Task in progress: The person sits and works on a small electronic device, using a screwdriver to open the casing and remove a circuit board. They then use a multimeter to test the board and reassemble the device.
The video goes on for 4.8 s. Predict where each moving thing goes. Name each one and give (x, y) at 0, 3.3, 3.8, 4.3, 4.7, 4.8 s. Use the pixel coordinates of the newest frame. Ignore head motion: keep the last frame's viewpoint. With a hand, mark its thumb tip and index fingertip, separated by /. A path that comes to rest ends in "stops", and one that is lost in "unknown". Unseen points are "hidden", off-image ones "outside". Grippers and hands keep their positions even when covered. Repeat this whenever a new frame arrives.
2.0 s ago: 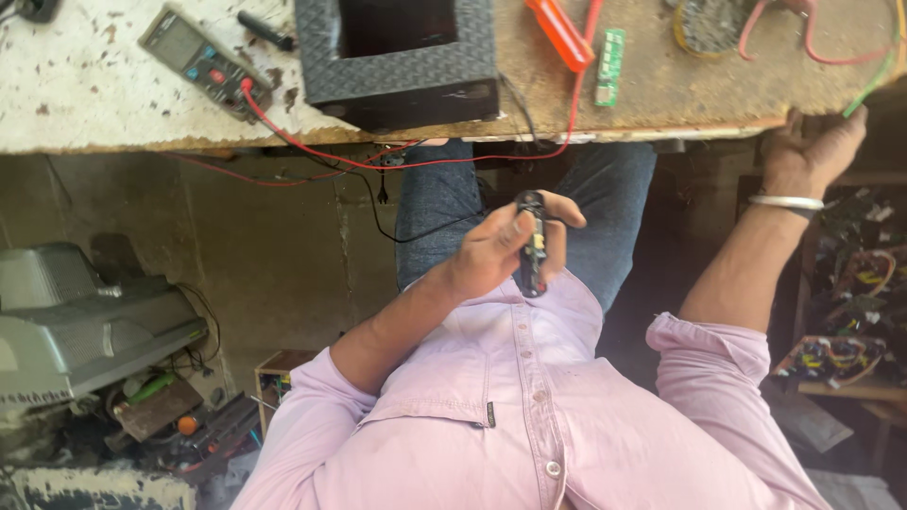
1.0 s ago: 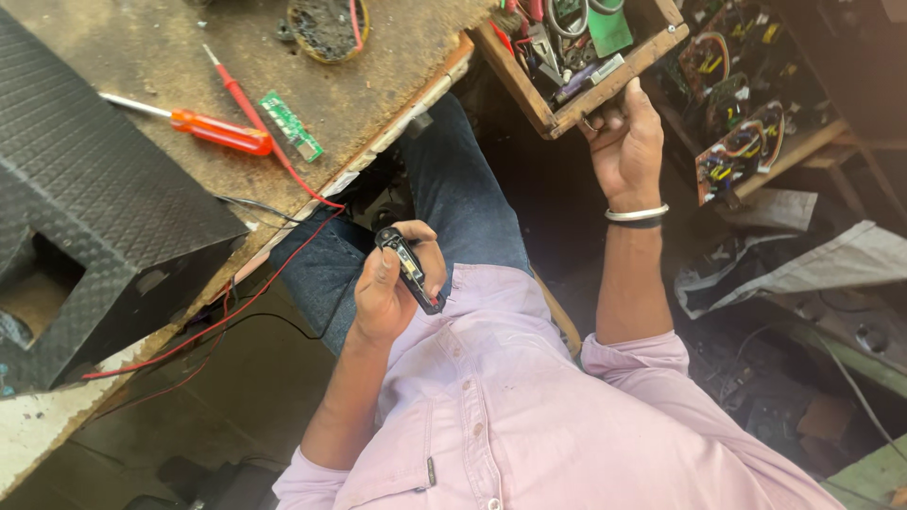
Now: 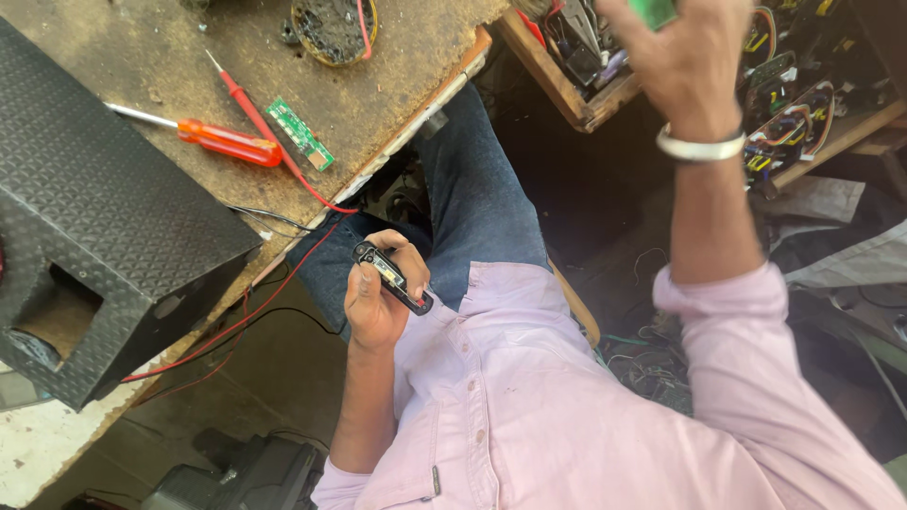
black plastic device casing: (391, 278) (423, 248) (423, 244) (420, 244) (412, 252) (406, 256)
green circuit board with red connector: (394, 275) (428, 247) (428, 241) (426, 242) (419, 252) (413, 254)
small paintbrush with pale bristles: hidden hidden (718, 69) (636, 65) (566, 62) (560, 53)
flat green card: (653, 11) hidden (682, 74) (682, 74) (682, 74) hidden
left hand: (362, 269)/(403, 241) (403, 234)/(441, 218) (400, 229)/(440, 212) (398, 227)/(438, 213) (391, 237)/(430, 220) (384, 241)/(422, 224)

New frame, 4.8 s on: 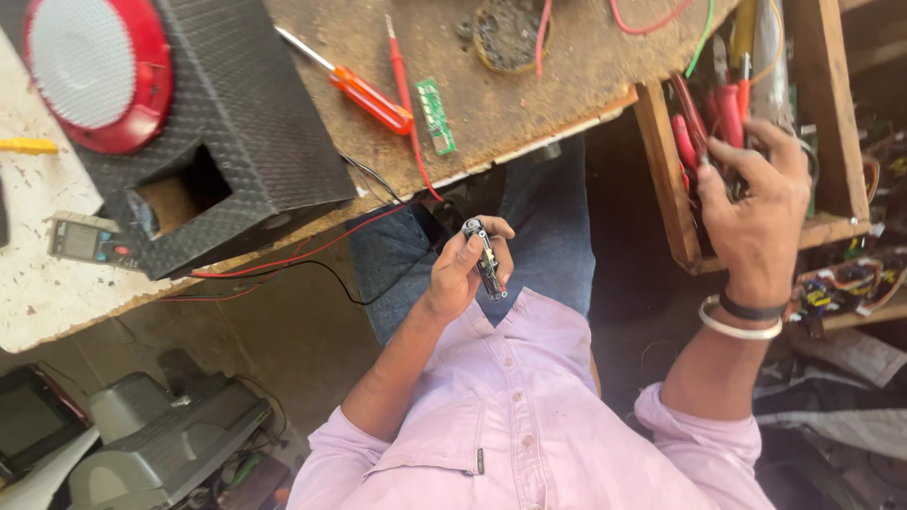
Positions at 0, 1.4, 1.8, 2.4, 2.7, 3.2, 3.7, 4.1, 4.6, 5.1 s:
black plastic device casing: (483, 258) (326, 337) (318, 360) (313, 356) (310, 353) (335, 323) (372, 298) (398, 280) (403, 290) (431, 300)
green circuit board with red connector: (490, 259) (336, 343) (327, 383) (324, 384) (325, 372) (346, 339) hidden hidden hidden hidden
yellow-handled screwdriver: hidden hidden (566, 300) (624, 325) (543, 358) hidden hidden hidden (624, 33) (624, 33)
small paintbrush with pale bristles: (697, 130) hidden hidden hidden hidden hidden hidden hidden (699, 177) (699, 177)
left hand: (472, 237)/(507, 235) (305, 320)/(340, 298) (301, 362)/(345, 347) (307, 363)/(332, 346) (309, 357)/(325, 337) (325, 323)/(350, 310) (317, 300)/(328, 257) (384, 293)/(368, 243) (387, 292)/(397, 252) (416, 305)/(429, 270)

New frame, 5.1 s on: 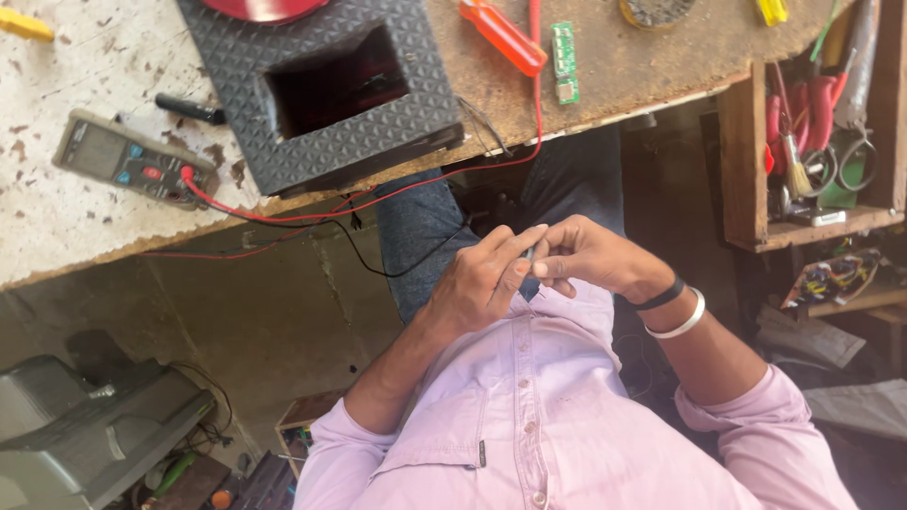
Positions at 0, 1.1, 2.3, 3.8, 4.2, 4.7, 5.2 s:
black plastic device casing: (529, 256) hidden (496, 230) (450, 223) (445, 242) (434, 233) (448, 247)
green circuit board with red connector: hidden hidden (502, 232) (458, 221) (455, 239) (443, 232) (455, 244)
left hand: (525, 258)/(537, 223) (526, 229)/(541, 197) (482, 190)/(518, 175) (416, 212)/(447, 180) (414, 249)/(448, 205) (407, 230)/(436, 210) (444, 258)/(455, 229)
right hand: (534, 269)/(538, 278) (535, 245)/(531, 259) (529, 208)/(529, 196) (487, 251)/(500, 249) (490, 245)/(494, 247) (480, 247)/(485, 244) (488, 250)/(489, 245)

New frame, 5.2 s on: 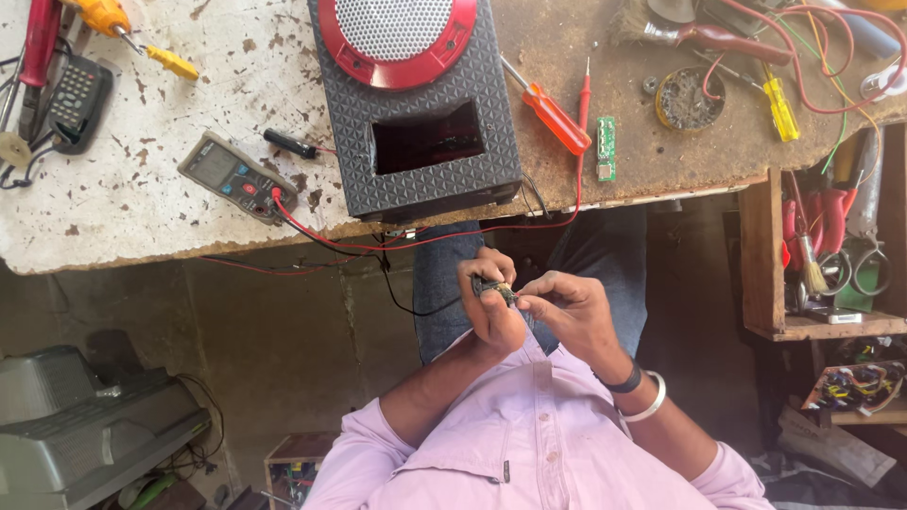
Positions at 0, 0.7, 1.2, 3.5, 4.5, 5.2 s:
black plastic device casing: (490, 290) (487, 301) (486, 288) (454, 283) (564, 342) (561, 340)
left hand: (487, 299)/(497, 277) (470, 309)/(490, 288) (474, 285)/(488, 265) (472, 286)/(465, 255) (563, 347)/(580, 327) (562, 344)/(573, 325)
right hand: (522, 302)/(523, 298) (518, 317)/(520, 316) (528, 312)/(523, 300) (580, 118)/(584, 117) (569, 348)/(553, 360) (571, 352)/(562, 358)

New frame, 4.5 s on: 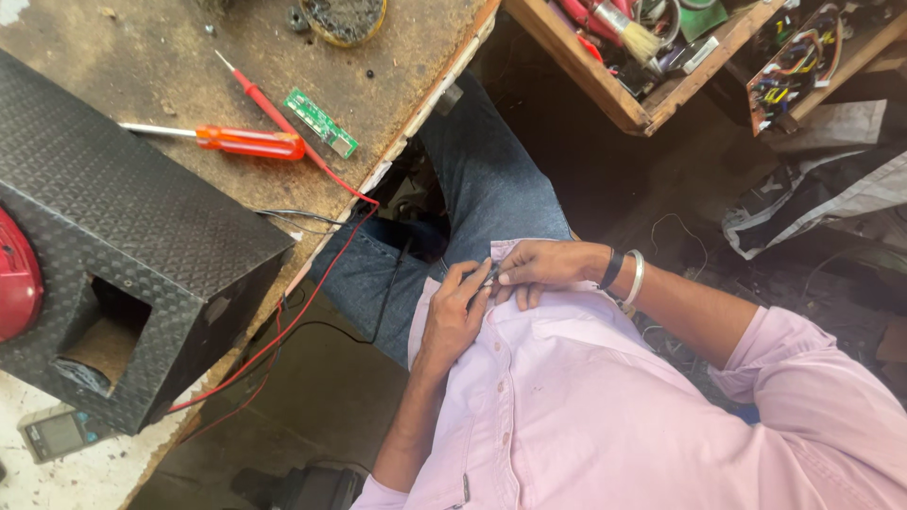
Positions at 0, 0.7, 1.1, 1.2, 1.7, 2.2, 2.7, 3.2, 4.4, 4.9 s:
black plastic device casing: (489, 278) (487, 276) (475, 283) (476, 280) (483, 281) (478, 276) (462, 261) (443, 267) (412, 258) (406, 260)
left hand: (487, 289)/(488, 260) (488, 282)/(486, 257) (487, 284)/(483, 258) (487, 285)/(484, 258) (490, 284)/(487, 256) (489, 281)/(483, 254) (462, 270)/(449, 242) (457, 275)/(435, 248) (418, 274)/(396, 243) (412, 276)/(391, 244)
right hand: (500, 276)/(497, 294) (503, 279)/(503, 286) (501, 281)/(506, 287) (501, 279)/(502, 289) (505, 274)/(503, 286) (499, 275)/(500, 274) (483, 256)/(486, 258) (471, 252)/(467, 252) (430, 231)/(431, 239) (420, 246)/(422, 235)

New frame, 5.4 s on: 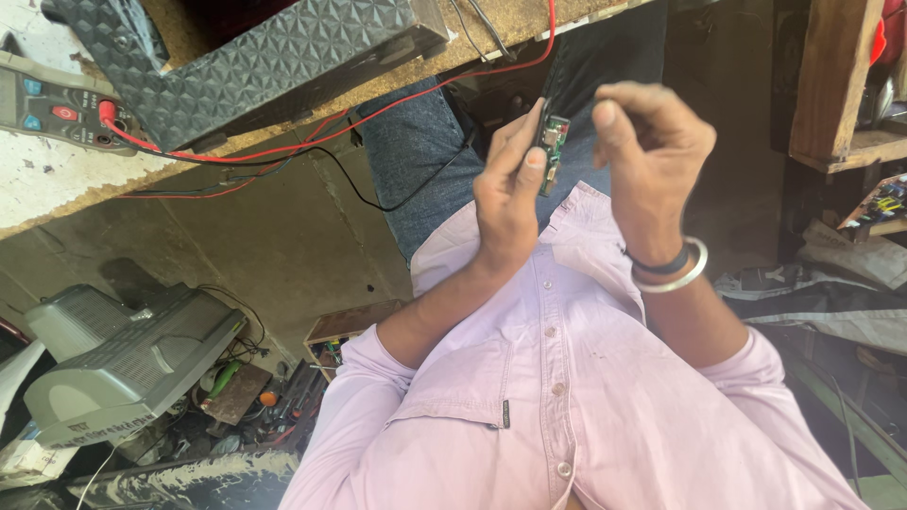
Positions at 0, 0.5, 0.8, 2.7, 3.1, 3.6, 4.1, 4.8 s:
black plastic device casing: (543, 142) (506, 141) (523, 119) (469, 148) (501, 136) (507, 146) (508, 147) (517, 138)
green circuit board with red connector: (553, 147) (520, 143) (536, 124) hidden (642, 159) (656, 151) (659, 140) (611, 141)
left hand: (539, 153)/(540, 108) (503, 139)/(508, 94) (524, 138)/(516, 93) (442, 151)/(473, 115) (469, 143)/(501, 97) (483, 148)/(504, 100) (483, 154)/(504, 107) (500, 146)/(513, 106)
right hand: (597, 105)/(602, 96) outside (532, 152)/(540, 117) unknown

